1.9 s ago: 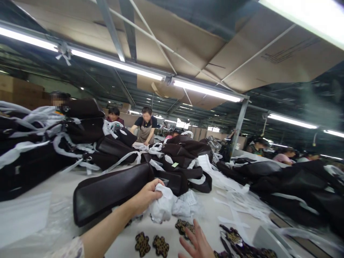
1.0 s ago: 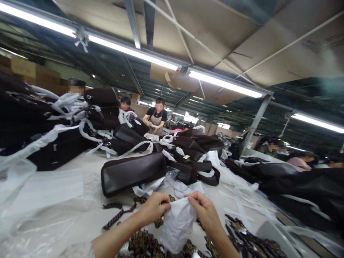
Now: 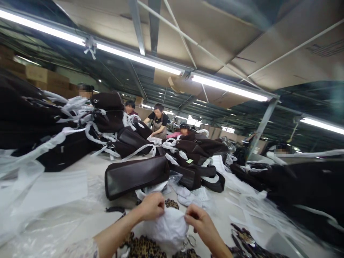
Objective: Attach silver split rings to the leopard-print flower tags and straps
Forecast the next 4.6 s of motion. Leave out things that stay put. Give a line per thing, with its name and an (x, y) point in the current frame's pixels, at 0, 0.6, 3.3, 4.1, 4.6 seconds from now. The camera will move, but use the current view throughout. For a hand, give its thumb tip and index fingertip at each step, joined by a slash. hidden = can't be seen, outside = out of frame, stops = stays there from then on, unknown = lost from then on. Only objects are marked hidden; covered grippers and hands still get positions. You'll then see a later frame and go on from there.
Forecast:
small white plastic bag: (169, 228) (173, 213) hidden hidden hidden
silver split ring: hidden hidden hidden (186, 244) (188, 256)
left hand: (163, 212)/(162, 211) (173, 200)/(170, 200) (165, 225)/(168, 231) (184, 245)/(182, 250) outside
right hand: (186, 217)/(188, 221) (177, 229)/(177, 208) outside (186, 235)/(191, 244) outside/(188, 251)

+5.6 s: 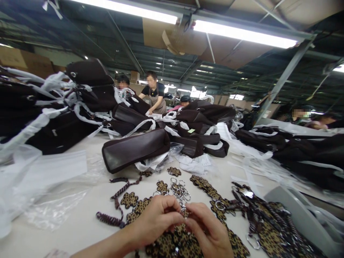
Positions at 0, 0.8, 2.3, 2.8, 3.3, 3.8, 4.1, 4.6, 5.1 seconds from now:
silver split ring: (183, 210) (183, 219) (187, 217) (181, 213) (182, 216) (184, 214) (185, 218) (182, 216) (181, 222)
left hand: (183, 221)/(180, 221) (184, 222)/(178, 221) (184, 224)/(183, 217) (182, 210)/(179, 214) (180, 213)/(183, 221) (182, 217)/(182, 218) (185, 224)/(184, 221) (186, 220)/(182, 223) (185, 214)/(181, 222)
right hand: (186, 218)/(184, 208) (182, 229)/(179, 212) (190, 216)/(187, 226) (184, 226)/(180, 229) (187, 216)/(186, 213) (181, 223)/(186, 214) (180, 220)/(181, 211) (184, 226)/(179, 215) (187, 227)/(180, 224)

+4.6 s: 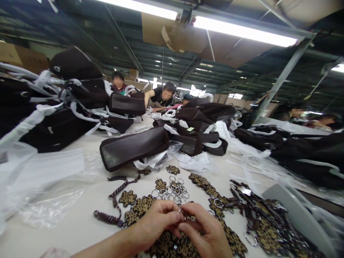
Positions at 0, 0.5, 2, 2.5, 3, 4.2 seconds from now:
silver split ring: (181, 214) (179, 220) hidden hidden (187, 219) (188, 220)
leopard-print flower tag: (161, 185) (161, 185) (161, 185) (161, 185) (172, 193) (184, 219)
left hand: (184, 217)/(181, 221) (184, 212)/(179, 220) (158, 184)/(159, 181) (154, 182)/(156, 185) (169, 186)/(178, 189) (186, 210)/(193, 215)
right hand: (182, 224)/(177, 212) (185, 225)/(179, 221) unknown

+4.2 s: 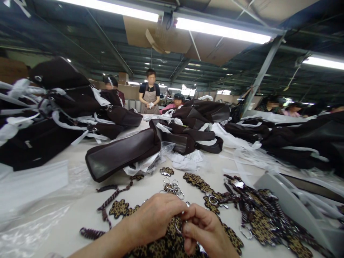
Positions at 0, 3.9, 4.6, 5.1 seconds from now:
silver split ring: (180, 226) (179, 226) (188, 215) hidden
leopard-print flower tag: (175, 226) (177, 228) (184, 223) hidden
left hand: (178, 215)/(186, 220) (173, 222)/(186, 234) (175, 221)/(192, 216) (121, 195)/(128, 193)
right hand: (179, 228)/(183, 226) (181, 227)/(182, 228) (189, 209)/(191, 210) unknown

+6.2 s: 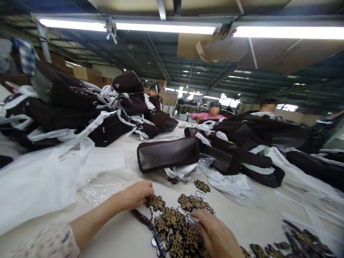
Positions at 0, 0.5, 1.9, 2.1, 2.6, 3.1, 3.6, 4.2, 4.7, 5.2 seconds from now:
silver split ring: (190, 219) (200, 212) (219, 221) (220, 224) (220, 223) (223, 231) (222, 232) (221, 239) (221, 232) (217, 227)
brown coiled-knot strap: (142, 218) (169, 200) (210, 211) (211, 213) (210, 212) (213, 216) (211, 217) (212, 221) (211, 215) (211, 214)
left hand: (143, 201)/(151, 204) (178, 200)/(177, 197) (225, 216)/(212, 220) (227, 222)/(216, 223) (227, 222)/(215, 223) (224, 226)/(217, 229) (225, 230)/(216, 229) (223, 234)/(216, 237) (224, 225)/(216, 230) (220, 219)/(216, 226)
right hand: (197, 221)/(188, 218) (199, 210)/(203, 214) (222, 234)/(218, 219) (220, 235)/(213, 212) (222, 234)/(215, 213) (217, 238)/(219, 228) (216, 241)/(217, 229) (211, 252)/(212, 234) (212, 238)/(215, 233) (216, 236)/(214, 228)

